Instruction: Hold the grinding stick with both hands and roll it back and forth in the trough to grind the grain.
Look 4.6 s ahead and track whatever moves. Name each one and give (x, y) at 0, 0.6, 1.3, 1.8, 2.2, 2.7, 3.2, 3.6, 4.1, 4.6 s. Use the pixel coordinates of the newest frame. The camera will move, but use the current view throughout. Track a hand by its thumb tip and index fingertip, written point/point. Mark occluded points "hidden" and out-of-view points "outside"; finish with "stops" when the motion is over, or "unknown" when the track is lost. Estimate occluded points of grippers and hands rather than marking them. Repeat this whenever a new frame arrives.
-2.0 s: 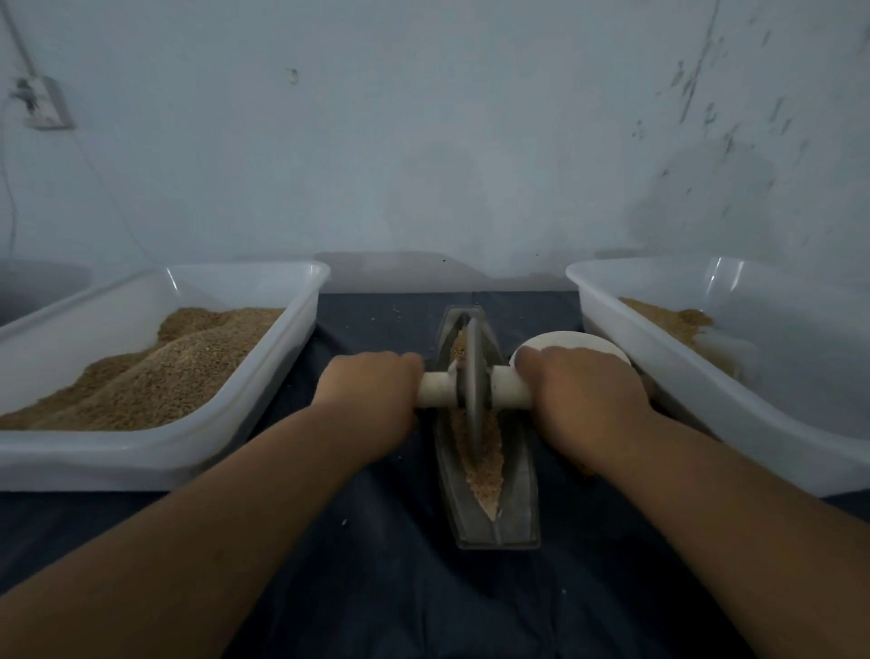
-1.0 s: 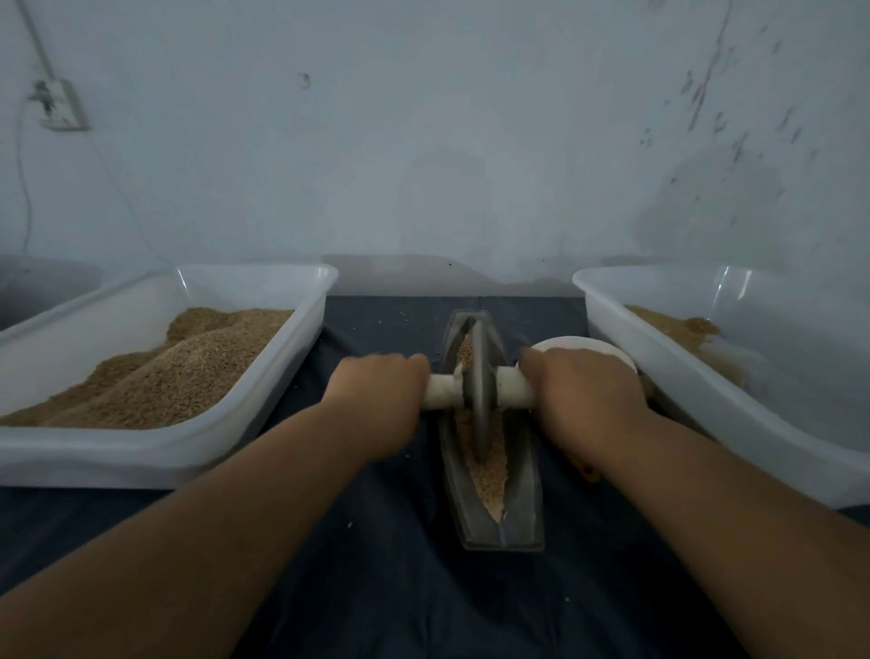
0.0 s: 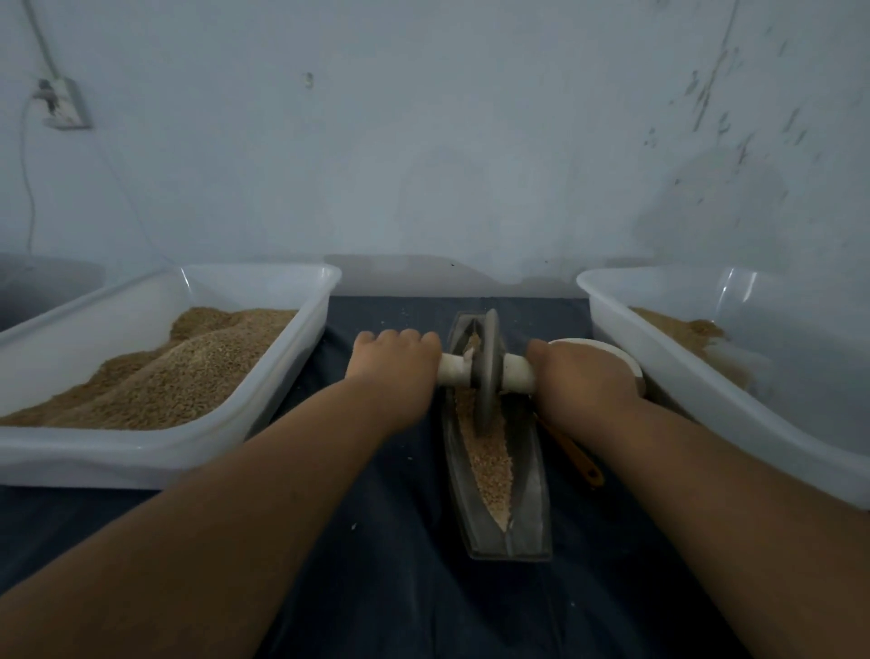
metal grinding wheel with white handles: (488, 372) (495, 397) (481, 387) (488, 400) (488, 352) (486, 421) (484, 357) (483, 385) (491, 401) (476, 362)
left hand: (419, 378)/(424, 353) (411, 406)/(424, 372) (409, 406)/(416, 374) (403, 415)/(416, 379) (420, 358)/(423, 329) (388, 444)/(411, 395) (410, 371)/(420, 338) (404, 405)/(414, 367) (412, 417)/(415, 390) (427, 377)/(418, 361)
right hand: (534, 390)/(532, 367) (548, 420)/(543, 394) (537, 394)/(530, 372) (551, 416)/(539, 391) (533, 371)/(533, 350) (571, 458)/(558, 417) (528, 377)/(529, 352) (541, 391)/(533, 369) (550, 415)/(539, 395) (527, 372)/(527, 353)

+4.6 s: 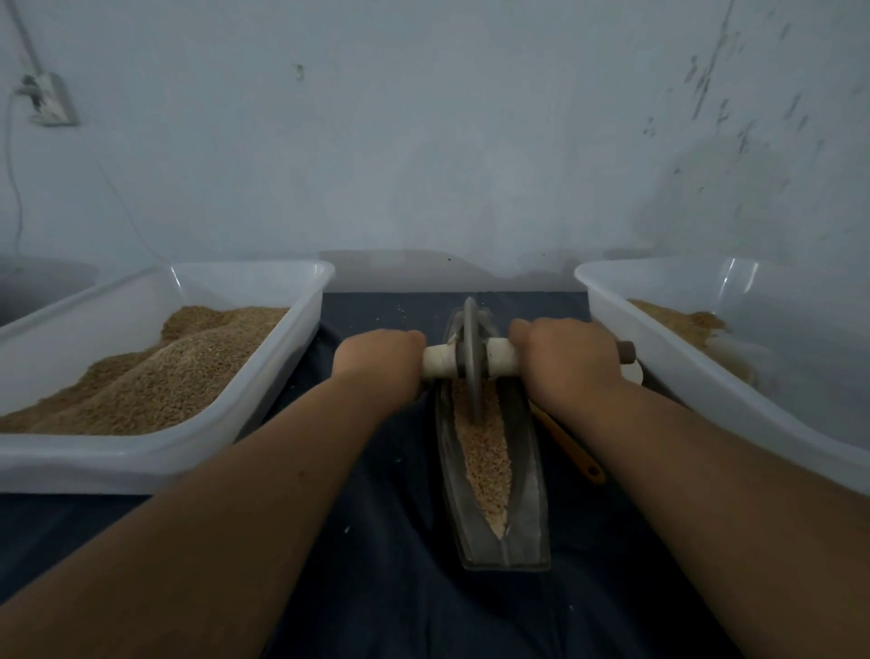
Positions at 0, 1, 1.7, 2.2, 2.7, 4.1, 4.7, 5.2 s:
metal grinding wheel with white handles: (472, 359) (480, 348) (498, 419) (480, 353) (483, 418) (486, 394) (477, 395) (484, 377)
left hand: (422, 375)/(413, 358) (415, 350)/(417, 340) (412, 427)/(412, 406) (413, 352)/(418, 344) (407, 434)/(404, 416) (409, 401)/(417, 376) (403, 411)/(411, 381) (409, 384)/(419, 354)
right hand: (525, 368)/(524, 348) (525, 368)/(528, 345) (564, 447)/(558, 417) (524, 372)/(523, 344) (547, 429)/(533, 391) (548, 413)/(538, 388) (539, 399)/(527, 374) (536, 395)/(535, 375)

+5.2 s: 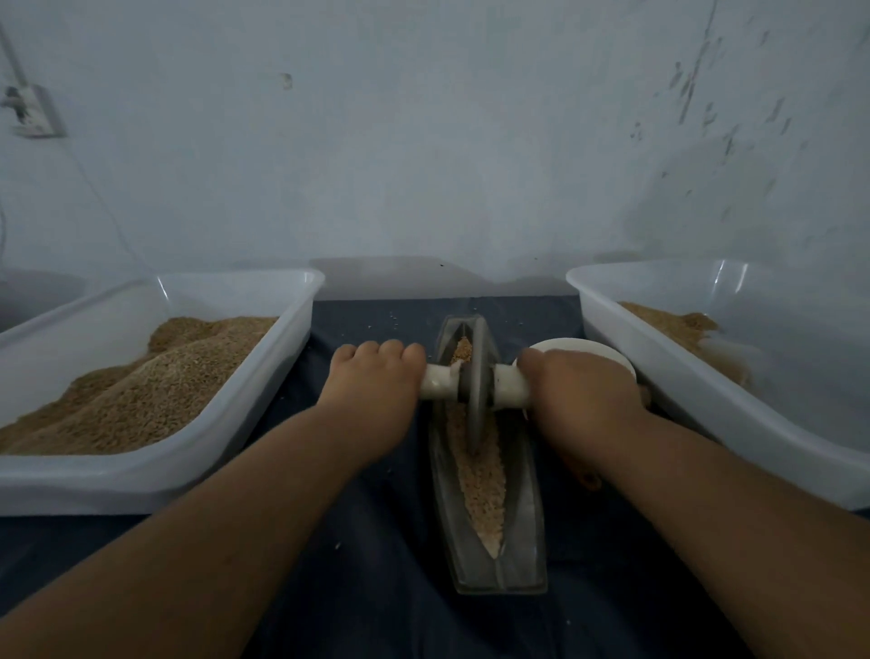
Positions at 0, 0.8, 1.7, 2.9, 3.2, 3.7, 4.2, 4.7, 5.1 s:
metal grinding wheel with white handles: (477, 385) (481, 433) (460, 364) (473, 337) (466, 372) (488, 441) (467, 340) (471, 385) (475, 433)
left hand: (400, 393)/(410, 363) (373, 459)/(399, 420) (395, 383)/(399, 357) (396, 344)/(405, 322) (394, 389)/(397, 364) (372, 459)/(398, 419) (395, 349)/(403, 323) (395, 400)/(397, 372) (378, 462)/(388, 429)
right hand: (530, 401)/(528, 382) (564, 467)/(545, 419) (525, 371)/(514, 347) (530, 351)/(527, 337) (527, 380)/(521, 360) (560, 464)/(553, 437) (531, 355)/(525, 336) (527, 393)/(528, 375) (547, 437)/(532, 405)

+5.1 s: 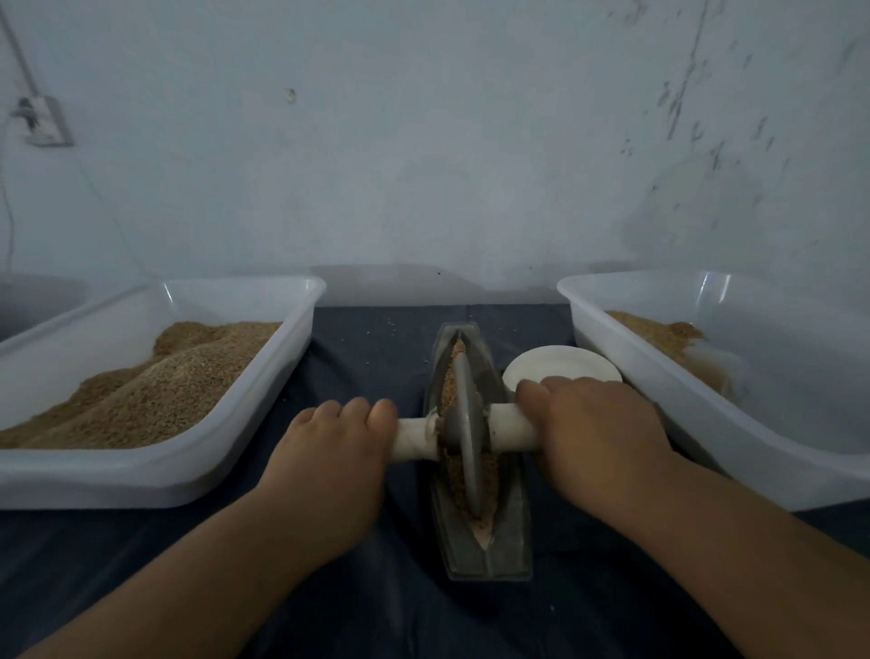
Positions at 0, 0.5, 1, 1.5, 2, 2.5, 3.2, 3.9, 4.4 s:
metal grinding wheel with white handles: (468, 432) (460, 343) (469, 392) (467, 411) (469, 346) (474, 414) (465, 351) (477, 404) (467, 352)
left hand: (376, 459)/(386, 428) (392, 355)/(397, 331) (391, 412)/(401, 376) (379, 439)/(394, 402) (403, 358)/(406, 331) (376, 438)/(398, 395) (399, 361)/(404, 342) (393, 418)/(405, 384) (401, 365)/(407, 338)
right hand: (535, 437)/(521, 407) (515, 350)/(510, 339) (524, 400)/(519, 379) (529, 414)/(515, 392) (519, 364)/(518, 343) (536, 423)/(529, 405) (522, 358)/(518, 343) (533, 413)/(522, 398) (520, 362)/(516, 347)

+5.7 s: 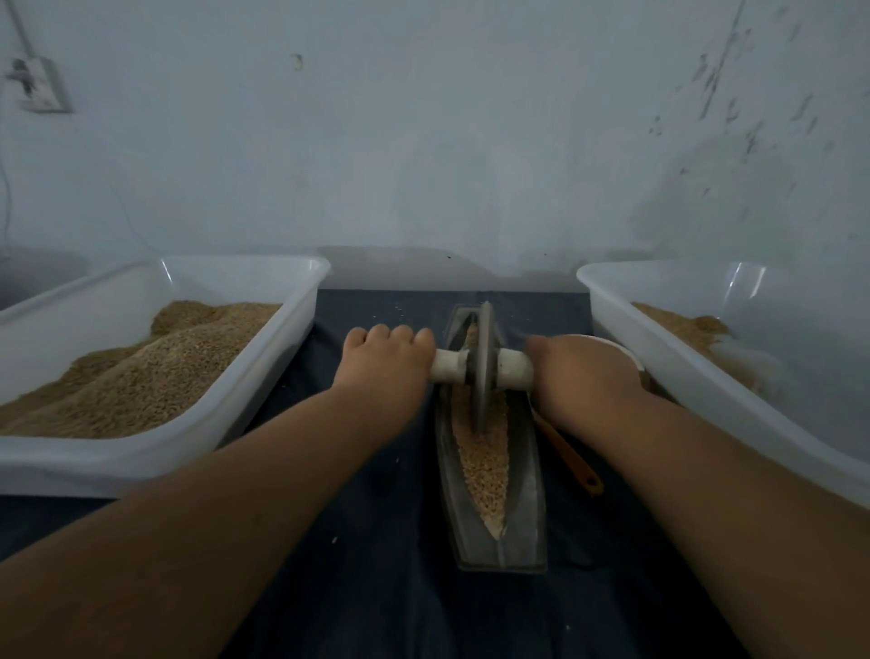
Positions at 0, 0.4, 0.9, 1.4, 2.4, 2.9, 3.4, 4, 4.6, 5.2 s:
metal grinding wheel with white handles: (483, 367) (483, 413) (475, 345) (485, 417) (484, 419) (475, 336) (483, 414) (471, 337) (482, 417) (467, 352)
left hand: (408, 373)/(419, 345) (387, 431)/(412, 394) (406, 355)/(415, 330) (390, 435)/(410, 402) (388, 434)/(412, 399) (409, 347)/(417, 322) (386, 436)/(413, 393) (403, 351)/(413, 322) (387, 436)/(410, 404) (401, 365)/(409, 342)
right hand: (533, 389)/(531, 367) (552, 407)/(554, 407) (534, 360)/(526, 340) (555, 417)/(546, 408) (551, 420)/(542, 409) (530, 366)/(524, 333) (554, 411)/(545, 404) (530, 352)/(522, 332) (552, 413)/(542, 405) (524, 358)/(514, 338)

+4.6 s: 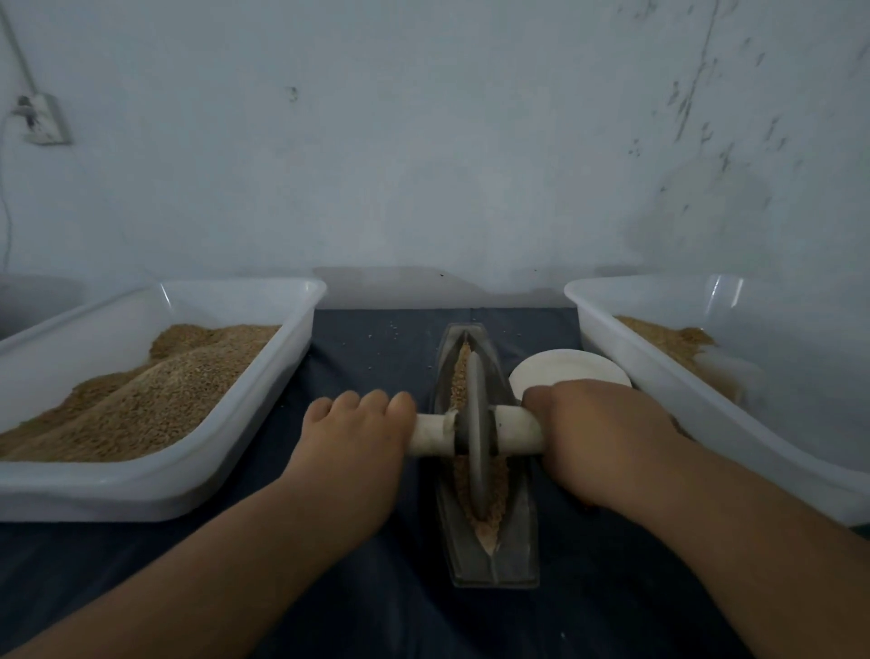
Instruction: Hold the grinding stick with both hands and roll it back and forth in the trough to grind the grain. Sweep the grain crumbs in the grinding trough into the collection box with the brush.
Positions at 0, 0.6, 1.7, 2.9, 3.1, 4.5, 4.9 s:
metal grinding wheel with white handles: (476, 432) (460, 369) (471, 375) (474, 388) (471, 417) (534, 317) (531, 318)
left hand: (384, 453)/(406, 421) (397, 383)/(404, 361) (401, 386)/(408, 360) (402, 395)/(411, 367) (395, 439)/(412, 394) (450, 488)/(437, 416) (448, 493)/(438, 418)
right hand: (542, 426)/(533, 419) (515, 373)/(505, 354) (523, 389)/(519, 371) (530, 408)/(525, 390) (530, 441)/(533, 420) (540, 349)/(547, 342) (529, 347)/(551, 351)

